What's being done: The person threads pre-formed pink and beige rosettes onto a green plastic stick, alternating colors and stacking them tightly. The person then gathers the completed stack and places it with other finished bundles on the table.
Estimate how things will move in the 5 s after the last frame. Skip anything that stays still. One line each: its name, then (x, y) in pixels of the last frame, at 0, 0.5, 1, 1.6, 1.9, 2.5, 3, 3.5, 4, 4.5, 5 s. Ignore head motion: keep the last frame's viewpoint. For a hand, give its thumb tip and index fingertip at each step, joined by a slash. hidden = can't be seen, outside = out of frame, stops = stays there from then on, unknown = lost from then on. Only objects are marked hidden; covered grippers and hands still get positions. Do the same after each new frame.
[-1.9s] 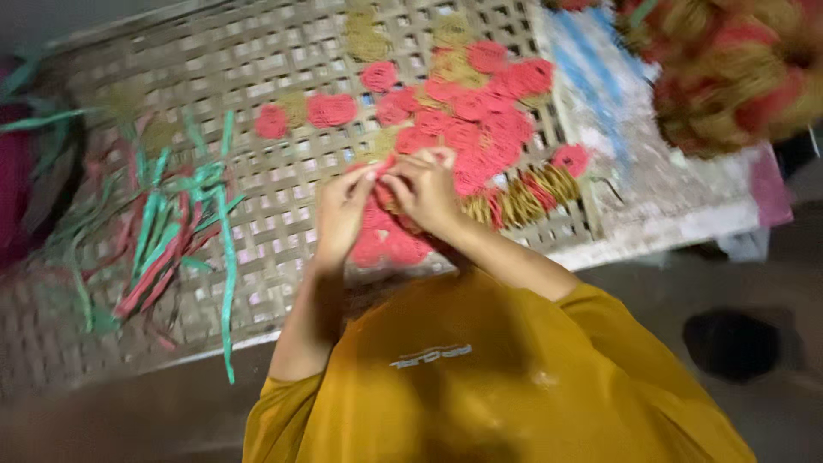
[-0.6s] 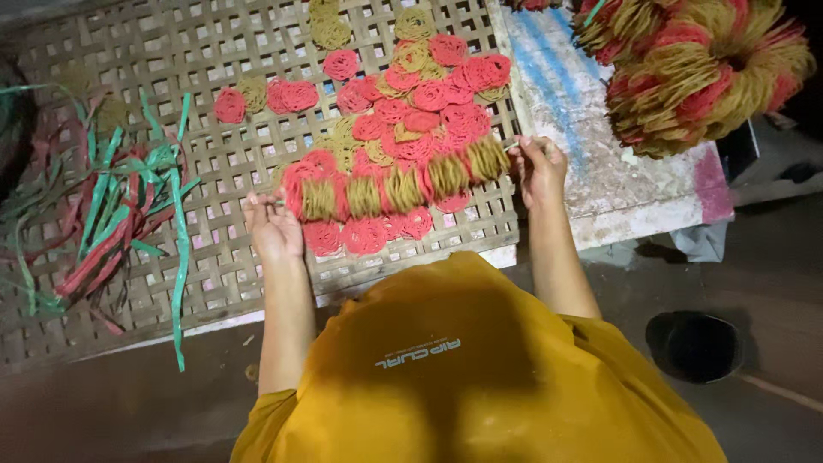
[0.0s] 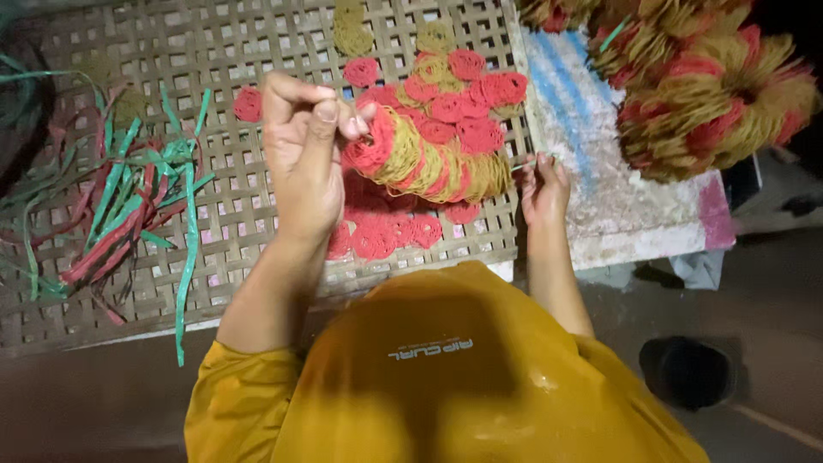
strung bundle of pink and beige rosettes: (427, 165) (403, 181) (411, 198) (415, 200) (414, 199) (401, 152) (402, 148) (401, 141) (400, 142) (386, 148) (385, 154)
left hand: (322, 99)/(315, 99) (242, 170)/(236, 163) (264, 183)/(267, 165) (321, 231)/(311, 213) (312, 226)/(312, 215) (249, 101)/(240, 89) (266, 118)/(263, 113) (413, 101)/(419, 100) (411, 107)/(418, 98) (405, 113)/(415, 111) (404, 100)/(412, 95)
right hand: (543, 148)/(543, 150) (541, 137)/(545, 136) (551, 134)/(548, 125) (554, 141)/(550, 137) (551, 140)/(546, 137) (550, 110)/(551, 111) (524, 81)/(527, 82) (423, 79)/(421, 77) (427, 95)/(425, 92) (413, 126)/(409, 88) (417, 132)/(405, 130)

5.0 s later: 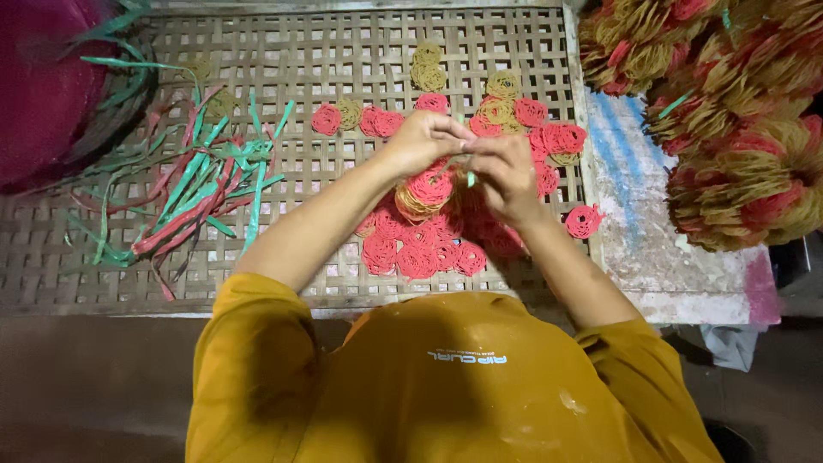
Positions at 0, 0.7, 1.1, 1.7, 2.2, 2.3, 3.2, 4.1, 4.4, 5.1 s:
strung bundle of pink and beige rosettes: (440, 188) (463, 188) (466, 189) (468, 193) (454, 190) (455, 193) (450, 194) (435, 191) (446, 188) (456, 175)
left hand: (465, 142)/(473, 138) (422, 165)/(420, 148) (414, 146)/(418, 139) (457, 127)/(464, 129) (472, 149)/(474, 151) (478, 154)/(482, 152) (455, 155)/(461, 149) (385, 161)/(395, 154) (419, 157)/(448, 166) (380, 141)/(425, 136)
right hand: (476, 173)/(466, 170) (484, 203)/(482, 203) (522, 196)/(524, 194) (510, 152)/(507, 149) (497, 143)/(493, 145) (495, 139)/(493, 135) (476, 151)/(476, 145) (493, 201)/(498, 208) (461, 185)/(461, 181) (498, 196)/(526, 152)

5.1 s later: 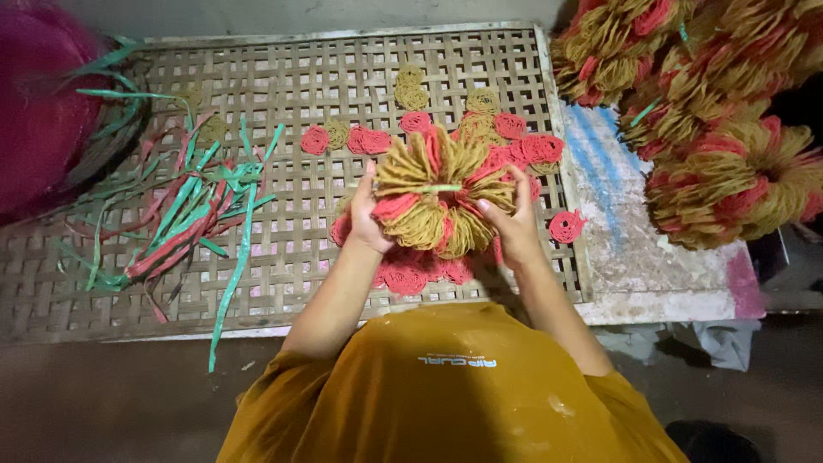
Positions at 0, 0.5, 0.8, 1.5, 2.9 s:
strung bundle of pink and beige rosettes: (441, 190) (482, 246) (515, 263) (762, 228) (694, 168)
left hand: (367, 161)/(409, 154) (461, 180)/(497, 214) (506, 200)/(536, 238) (633, 145)/(639, 144) (431, 301)/(440, 281)
right hand: (482, 208)/(507, 166) (512, 247)/(533, 175) (538, 264)/(571, 199) outside/(774, 205) (458, 298)/(454, 256)

